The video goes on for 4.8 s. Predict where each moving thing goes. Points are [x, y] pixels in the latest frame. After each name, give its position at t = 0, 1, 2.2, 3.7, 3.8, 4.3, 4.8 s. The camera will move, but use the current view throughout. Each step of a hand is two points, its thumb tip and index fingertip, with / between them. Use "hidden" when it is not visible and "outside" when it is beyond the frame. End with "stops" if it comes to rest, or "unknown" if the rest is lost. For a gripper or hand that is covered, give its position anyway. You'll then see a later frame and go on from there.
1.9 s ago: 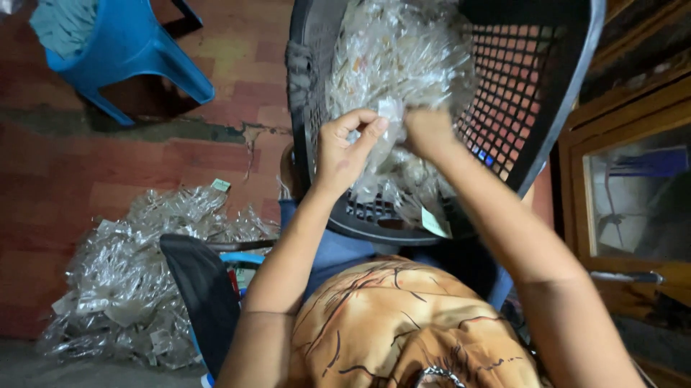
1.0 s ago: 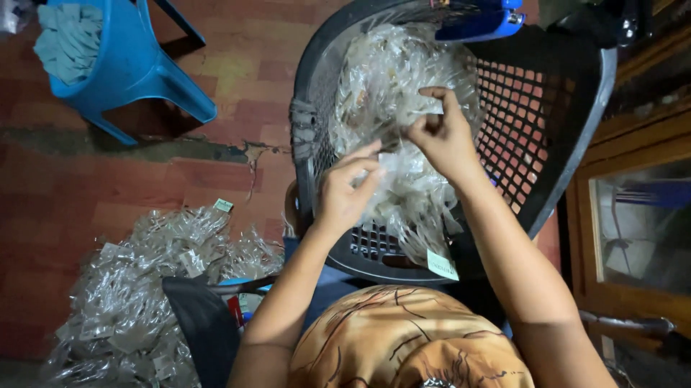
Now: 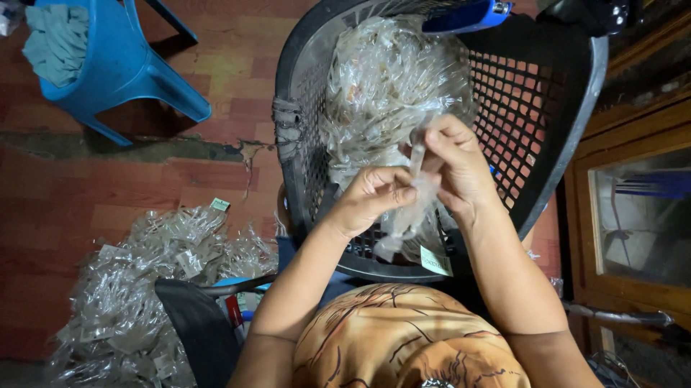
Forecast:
blue stapler: [470, 16] [470, 16] [470, 16] [470, 16] outside [480, 45] [423, 102]
bunch of clear plastic packets: [410, 194] [405, 176] [440, 183] [400, 180] [401, 181] [402, 177] [407, 186]
green and white paper label: [435, 261] [435, 261] [389, 125] [399, 142] [399, 145] [396, 138] hidden
left hand: [421, 191]/[421, 191] [395, 143]/[404, 147] [374, 134]/[372, 124] [390, 161]/[387, 172] [391, 161]/[387, 172] [394, 152]/[391, 160] [394, 146]/[390, 153]
right hand: [426, 129]/[426, 134] [397, 139]/[403, 136] [451, 128]/[452, 127] [445, 34]/outside [450, 16]/outside [514, 38]/[502, 28] [426, 77]/[429, 98]

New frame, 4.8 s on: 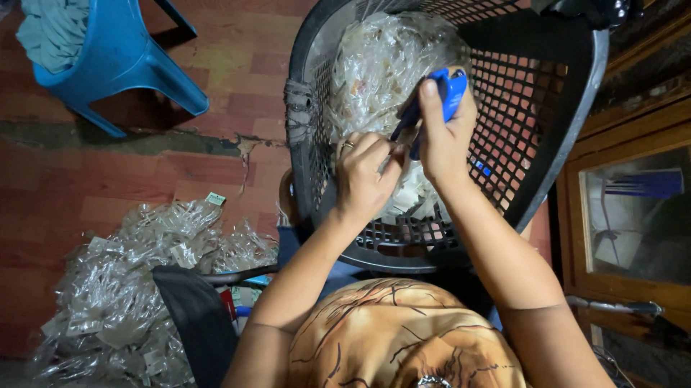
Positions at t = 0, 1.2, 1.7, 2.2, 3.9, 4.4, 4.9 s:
blue stapler: [434, 106] outside [481, 25] stops
bunch of clear plastic packets: [408, 189] [418, 187] [406, 190] [406, 191] [412, 189] [92, 282] hidden
left hand: [396, 149]/[391, 156] [408, 167]/[412, 170] [398, 165]/[393, 173] [400, 168]/[394, 174] [401, 157]/[399, 161] [88, 282]/[81, 274] [6, 285]/[3, 291]
right hand: [431, 83]/[433, 103] outside outside outside [626, 70]/[623, 62] [517, 47]/[570, 21] [425, 106]/[426, 89]

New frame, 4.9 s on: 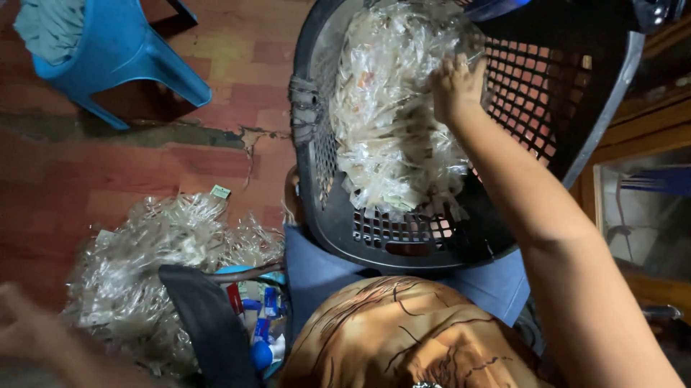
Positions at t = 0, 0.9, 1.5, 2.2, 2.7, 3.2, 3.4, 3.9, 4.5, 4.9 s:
bunch of clear plastic packets: hidden [397, 114] [403, 136] [460, 156] [422, 122] [415, 122] [415, 122] [430, 130] [421, 138] [421, 137]
left hand: [15, 275]/[12, 281] [431, 145]/[435, 131] [423, 146]/[447, 150] [423, 165]/[428, 164] [444, 143]/[443, 132] [442, 148]/[438, 139] [440, 143]/[437, 148] [434, 145]/[431, 142] [428, 119]/[428, 123] [429, 130]/[430, 132]
right hand: [438, 92]/[439, 73] [488, 56]/[502, 42] [465, 90]/[456, 90] [566, 98]/[560, 97] [444, 126]/[503, 52] [441, 126]/[503, 54] [441, 126]/[497, 59] [484, 79]/[489, 77] [414, 118]/[422, 100] [421, 109]/[422, 110]

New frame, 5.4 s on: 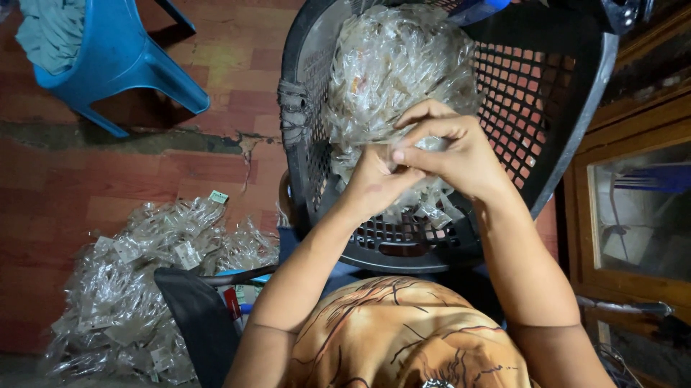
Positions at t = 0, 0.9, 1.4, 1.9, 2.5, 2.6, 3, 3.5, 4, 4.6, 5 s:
bunch of clear plastic packets: [394, 149] [409, 148] [409, 145] [397, 134] [397, 151] [401, 159] [426, 159] [401, 148] [402, 148] [503, 131] [513, 140]
left hand: [433, 171]/[442, 168] [406, 134]/[415, 135] [401, 129]/[411, 134] [395, 131]/[397, 127] [403, 159]/[405, 156] [405, 159]/[410, 153] [424, 162]/[422, 163] [392, 129]/[398, 128] [395, 127]/[401, 132] [396, 203]/[410, 192] [399, 175]/[409, 157]
right hand: [394, 155]/[399, 145] [408, 127]/[416, 115] [414, 118]/[410, 118] [411, 111]/[411, 108] [412, 134]/[414, 130] [406, 127]/[405, 126] [440, 91]/[442, 66] [392, 131]/[409, 91] [403, 109]/[400, 112] [532, 85]/[519, 91] [538, 98]/[526, 101]

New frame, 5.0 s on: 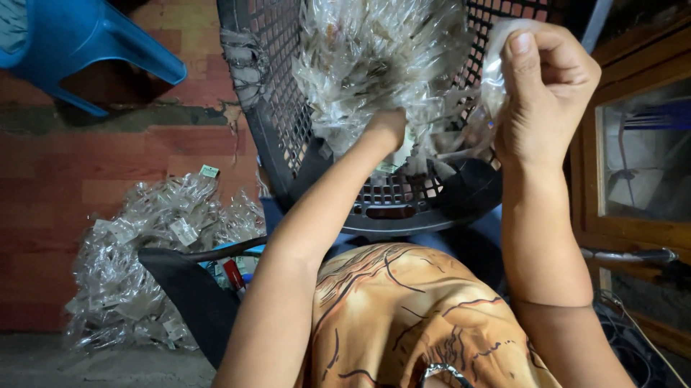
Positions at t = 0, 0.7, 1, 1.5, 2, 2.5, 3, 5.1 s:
bunch of clear plastic packets: [492, 92] [516, 102] [476, 112] [458, 126] [403, 132] [392, 137] [381, 128] [410, 165]
green and white paper label: [404, 145] [396, 134] [368, 123] [403, 106] [389, 90] [383, 95] [361, 85] [400, 152]
left hand: [387, 138]/[396, 118] [398, 136]/[410, 99] [368, 113]/[396, 90] [388, 102]/[383, 96] [377, 94]/[375, 87] [404, 108]/[394, 99] [379, 99]/[378, 96] [396, 164]/[391, 162]
right hand: [519, 37]/[508, 42] [552, 38]/[544, 51] [492, 63]/[489, 68] [461, 76]/[461, 80] [410, 92]/[443, 54] [409, 92]/[412, 97] [407, 34]/[435, 13] outside

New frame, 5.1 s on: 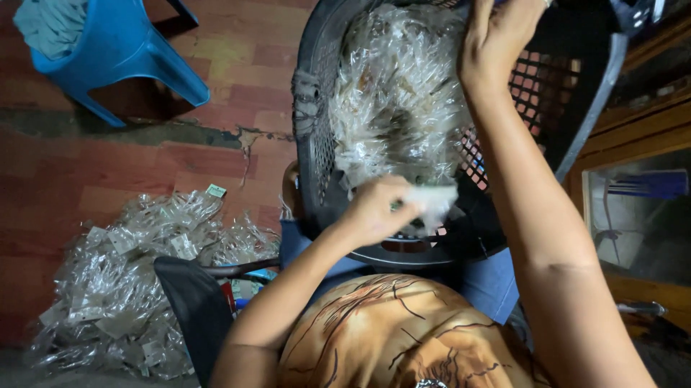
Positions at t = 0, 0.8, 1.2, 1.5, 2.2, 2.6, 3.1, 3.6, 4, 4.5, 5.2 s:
bunch of clear plastic packets: [434, 210] [410, 237] [415, 231] stops
green and white paper label: [430, 197] [406, 260] stops
bunch of clear plastic packets: hidden hidden [423, 56] [389, 129] [393, 119] [414, 131] [353, 112] [406, 120] [408, 120] [460, 123] [408, 119]
left hand: [418, 208]/[413, 205] [417, 237]/[420, 228] [397, 167]/[400, 151] [435, 159]/[418, 159] [413, 141]/[421, 142] [425, 154]/[433, 185] [382, 134]/[381, 130] [433, 143]/[436, 132] [431, 145]/[438, 133] [401, 141]/[404, 139] [438, 130]/[427, 138]
right hand: outside [406, 70]/[425, 67] [415, 76]/[414, 83] [401, 133]/[411, 142] [413, 120]/[419, 123] [427, 111]/[431, 118] [489, 117]/[534, 70] [442, 126]/[500, 67] [439, 121]/[485, 54] [564, 90]/[559, 94] [433, 120]/[444, 119]

